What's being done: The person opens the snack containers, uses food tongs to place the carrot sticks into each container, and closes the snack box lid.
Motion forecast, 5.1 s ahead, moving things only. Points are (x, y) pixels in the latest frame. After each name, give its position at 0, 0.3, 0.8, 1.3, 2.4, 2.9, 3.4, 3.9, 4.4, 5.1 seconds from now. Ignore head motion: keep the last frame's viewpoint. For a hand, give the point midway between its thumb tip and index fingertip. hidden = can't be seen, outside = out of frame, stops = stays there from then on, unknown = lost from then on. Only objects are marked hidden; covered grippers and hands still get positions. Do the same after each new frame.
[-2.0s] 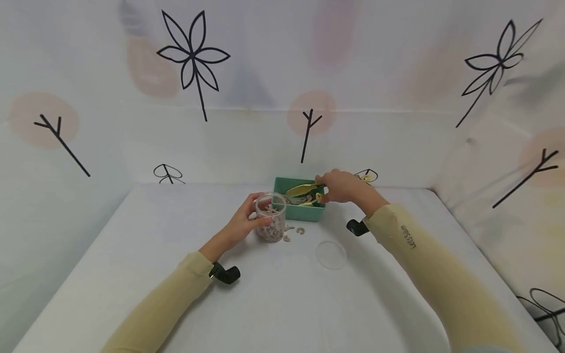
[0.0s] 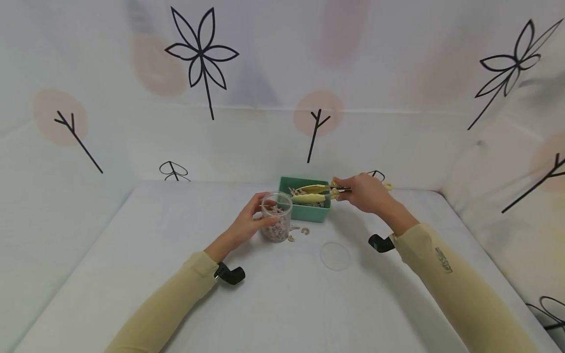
yellow food tongs: (332, 192) (334, 192) (336, 188) (336, 178) (321, 195) (337, 185) (342, 181) (336, 185) (330, 189) (322, 193)
bunch of pale snack sticks: (295, 192) (296, 191) (299, 185) (294, 173) (271, 200) hidden hidden hidden hidden hidden
right hand: (343, 189) (346, 190) (349, 186) (348, 177) (333, 192) (348, 184) (353, 184) (347, 188) (339, 191) (328, 194)

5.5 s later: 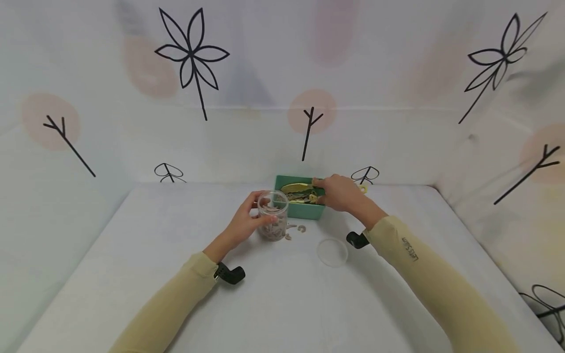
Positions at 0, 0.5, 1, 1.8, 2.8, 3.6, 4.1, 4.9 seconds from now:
yellow food tongs: (315, 192) (314, 193) (321, 191) (314, 191) (325, 180) (327, 176) (316, 192) (332, 180)
right hand: (322, 193) (321, 194) (330, 191) (322, 192) (336, 181) (341, 177) (329, 191) (344, 181)

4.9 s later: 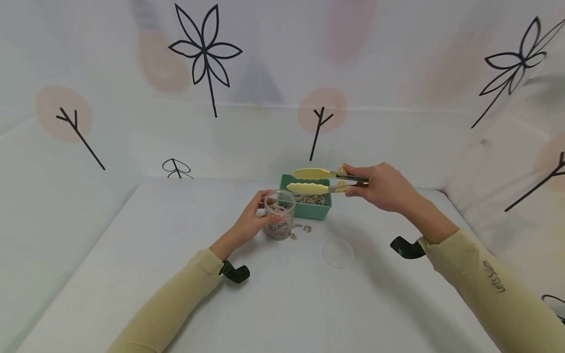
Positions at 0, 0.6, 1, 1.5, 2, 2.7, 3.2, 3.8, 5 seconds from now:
yellow food tongs: (341, 180) (340, 183) (333, 188) (321, 192) (322, 192) (320, 193) (320, 194) (328, 183) (335, 170)
right hand: (353, 182) (353, 185) (346, 194) (330, 195) (331, 195) (330, 196) (330, 195) (340, 183) (350, 170)

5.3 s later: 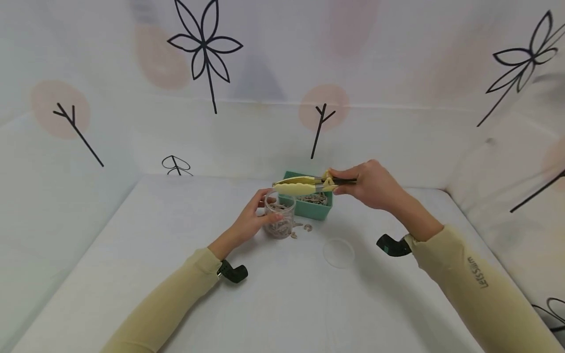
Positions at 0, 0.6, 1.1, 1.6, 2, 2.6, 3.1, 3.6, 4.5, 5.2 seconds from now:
yellow food tongs: (327, 184) (328, 188) (353, 174) (341, 186) (338, 187) (332, 193) (326, 192) (322, 190) (335, 176) (329, 184)
right hand: (341, 183) (342, 187) (364, 176) (353, 187) (351, 192) (345, 197) (338, 194) (332, 191) (349, 176) (342, 185)

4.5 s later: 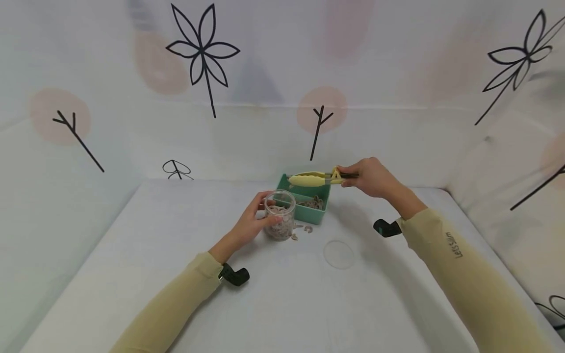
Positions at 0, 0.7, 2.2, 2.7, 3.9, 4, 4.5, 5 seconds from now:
yellow food tongs: (334, 177) (328, 185) (331, 183) (337, 183) (325, 191) (325, 191) (325, 192) (336, 183)
right hand: (348, 177) (341, 186) (343, 185) (350, 183) (335, 191) (335, 192) (336, 193) (350, 183)

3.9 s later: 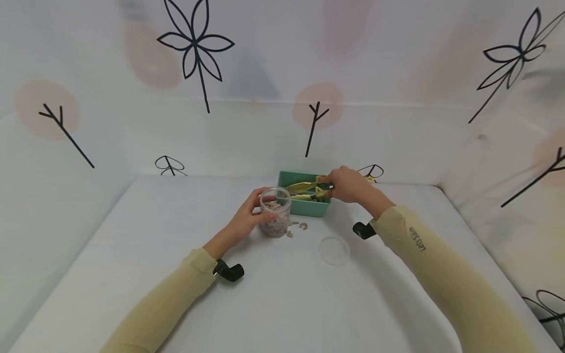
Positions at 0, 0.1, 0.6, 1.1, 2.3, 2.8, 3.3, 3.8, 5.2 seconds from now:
yellow food tongs: (320, 188) (320, 188) (321, 190) (331, 180) (321, 188) (335, 182) (333, 188) (325, 185) (324, 186)
right hand: (330, 189) (330, 189) (331, 190) (345, 181) (334, 188) (349, 184) (344, 190) (336, 185) (337, 185)

